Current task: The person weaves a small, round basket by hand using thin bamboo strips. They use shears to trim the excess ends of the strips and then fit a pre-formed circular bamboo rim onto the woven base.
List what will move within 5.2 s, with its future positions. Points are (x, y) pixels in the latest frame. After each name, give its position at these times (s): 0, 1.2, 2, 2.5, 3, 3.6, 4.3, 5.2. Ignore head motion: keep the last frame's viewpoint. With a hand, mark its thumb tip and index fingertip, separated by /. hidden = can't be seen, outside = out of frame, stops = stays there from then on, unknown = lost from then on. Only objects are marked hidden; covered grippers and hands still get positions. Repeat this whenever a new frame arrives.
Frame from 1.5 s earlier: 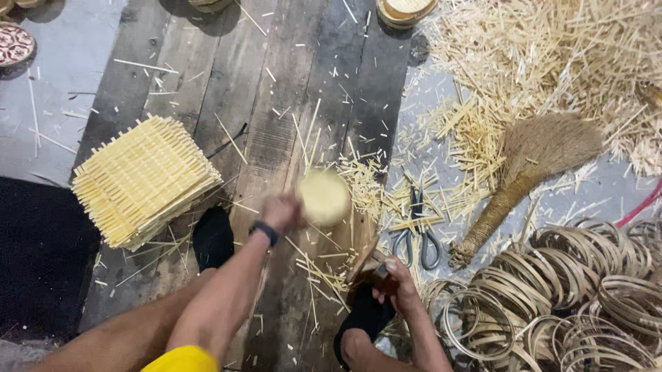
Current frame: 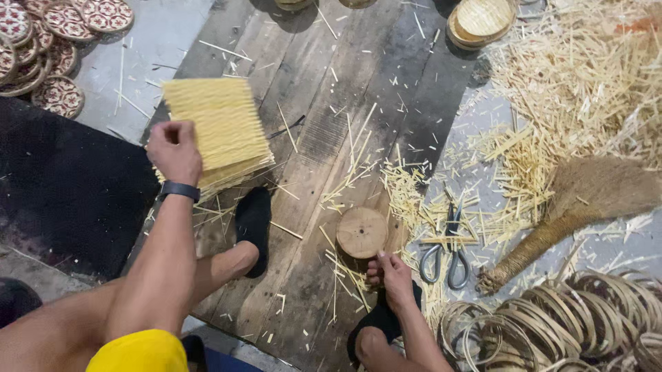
woven bamboo mat with pale stripe: (217, 126) (372, 235) (365, 243) (370, 239) stops
square yellow woven bamboo mat: (212, 119) (318, 158) stops
circular bamboo rim: hidden hidden hidden hidden outside (454, 327) (395, 310) (375, 258)
left hand: (188, 121)/(184, 127) (302, 185)/(285, 181) (329, 236)/(321, 229) (321, 220)/(306, 201) (356, 224)/(348, 208) (430, 272)/(453, 267) (394, 211)/(382, 256) (374, 206)/(366, 220)
right hand: (382, 251)/(374, 261) (383, 252)/(386, 255) (390, 261)/(396, 263) outside (589, 361)/(598, 369) (464, 300)/(480, 281) (388, 259)/(396, 251) (414, 228)/(415, 253)

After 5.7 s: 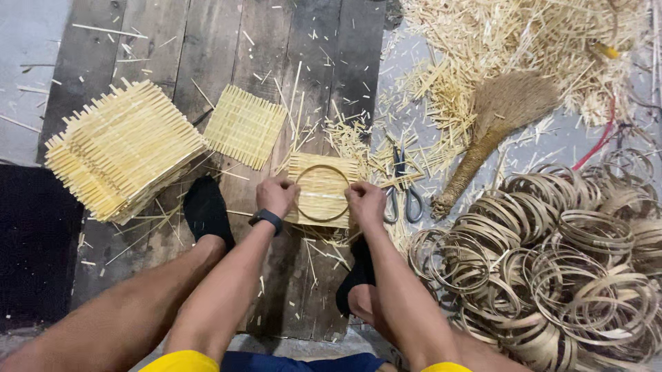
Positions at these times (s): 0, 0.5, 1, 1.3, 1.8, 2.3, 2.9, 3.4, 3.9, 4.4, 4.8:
woven bamboo mat with pale stripe: (322, 190) (322, 190) (322, 190) (322, 190) (330, 190) (331, 193) (330, 196) (327, 197) (355, 191) (360, 197) (365, 177)
circular bamboo rim: (322, 193) (320, 193) (321, 195) (322, 195) (327, 199) (326, 203) (325, 204) (324, 204) (334, 190) (325, 195) (332, 182)
black metal shears: (400, 186) (400, 186) (400, 186) (400, 186) (400, 186) (400, 186) (400, 186) (400, 186) (400, 186) (395, 191) (398, 220)
left hand: (297, 187)/(292, 184) (295, 189)/(292, 182) (297, 188)/(291, 182) (297, 188)/(292, 183) (325, 176)/(325, 167) (328, 178)/(328, 172) (326, 174)/(327, 173) (325, 173)/(317, 182) (323, 207)/(328, 200) (325, 215)/(343, 188) (337, 204)/(340, 177)
right hand: (347, 190)/(352, 187) (346, 191)/(351, 187) (346, 192)/(351, 189) (347, 193)/(351, 190) (319, 219)/(318, 233) (317, 224)/(315, 238) (334, 206)/(336, 217) (349, 180)/(352, 193) (420, 198)/(425, 201) (385, 216)/(398, 206) (383, 236)/(390, 250)

